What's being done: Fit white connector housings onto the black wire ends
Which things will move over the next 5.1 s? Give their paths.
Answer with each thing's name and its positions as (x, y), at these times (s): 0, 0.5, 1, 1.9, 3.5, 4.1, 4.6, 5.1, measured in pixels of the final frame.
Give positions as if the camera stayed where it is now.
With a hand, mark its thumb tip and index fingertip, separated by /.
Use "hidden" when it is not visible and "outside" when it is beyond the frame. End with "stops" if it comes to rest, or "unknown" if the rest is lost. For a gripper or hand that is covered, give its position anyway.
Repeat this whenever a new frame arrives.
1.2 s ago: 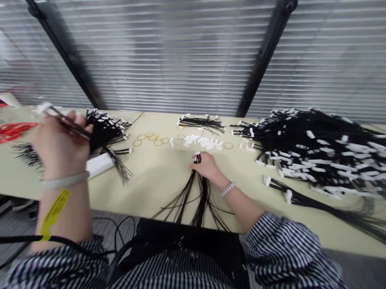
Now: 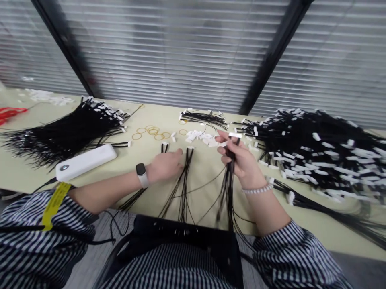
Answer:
black wire harness with white connector: (185, 177) (175, 177) (166, 172) (166, 172) hidden hidden hidden hidden
small bunch of black wire harnesses: (229, 177) (317, 198) (187, 174) hidden hidden hidden hidden hidden
black wire harness with white connector: hidden hidden hidden hidden (73, 117) (85, 125) (105, 138) (202, 87)
left hand: (183, 165)/(182, 155) (180, 177)/(178, 174) (176, 182)/(181, 165) (178, 191)/(178, 178) (77, 97)/(89, 100) unknown
right hand: (225, 141)/(220, 134) (329, 137)/(303, 128) (195, 136)/(192, 139) unknown

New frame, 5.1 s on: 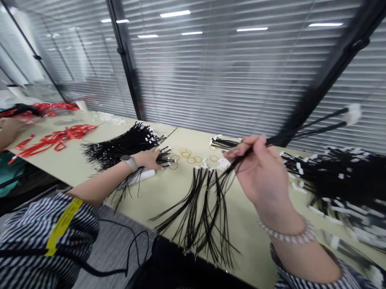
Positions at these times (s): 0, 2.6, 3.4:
black wire harness with white connector: (271, 142) (232, 211) (227, 210)
right hand: (254, 141)/(243, 148) (226, 202)/(228, 187) (190, 167)/(195, 181)

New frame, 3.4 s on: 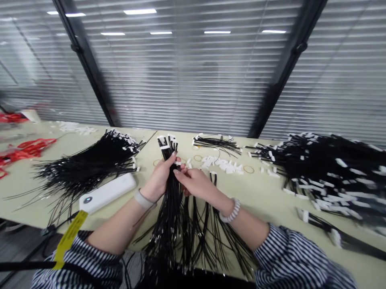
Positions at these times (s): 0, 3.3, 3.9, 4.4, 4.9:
thick bundle of black wires with white connectors: (172, 193) (115, 249) (201, 250) (154, 252) (106, 255)
black wire harness with white connector: hidden hidden (219, 222) (262, 204) (221, 209)
left hand: (178, 153)/(179, 160) (116, 200)/(120, 198) (215, 214)/(215, 214) unknown
right hand: (174, 173)/(182, 186) (218, 176)/(219, 173) (227, 201)/(216, 209) (283, 157)/(270, 161) (204, 171)/(205, 166)

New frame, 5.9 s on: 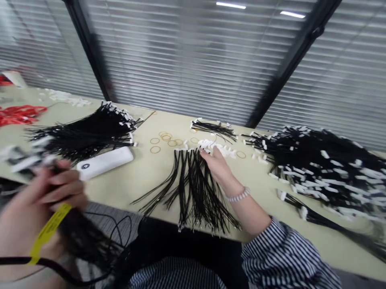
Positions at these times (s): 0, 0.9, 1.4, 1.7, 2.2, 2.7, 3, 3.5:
thick bundle of black wires with white connectors: (63, 209) (121, 209) (141, 205) (153, 203) (174, 200) (164, 207) (152, 206) (73, 221)
black wire harness with white connector: hidden (222, 191) (227, 176) (192, 171) hidden hidden hidden hidden
black wire harness with white connector: hidden hidden hidden hidden (194, 175) (189, 178) (197, 180) (202, 220)
left hand: (75, 161)/(94, 158) (131, 178)/(133, 184) unknown
right hand: (201, 148)/(207, 143) (236, 152)/(225, 160) (250, 127)/(236, 133) (209, 132)/(205, 139) (194, 167)/(191, 189) (202, 165)/(194, 167) (225, 158)/(213, 155) (232, 178)/(219, 182)

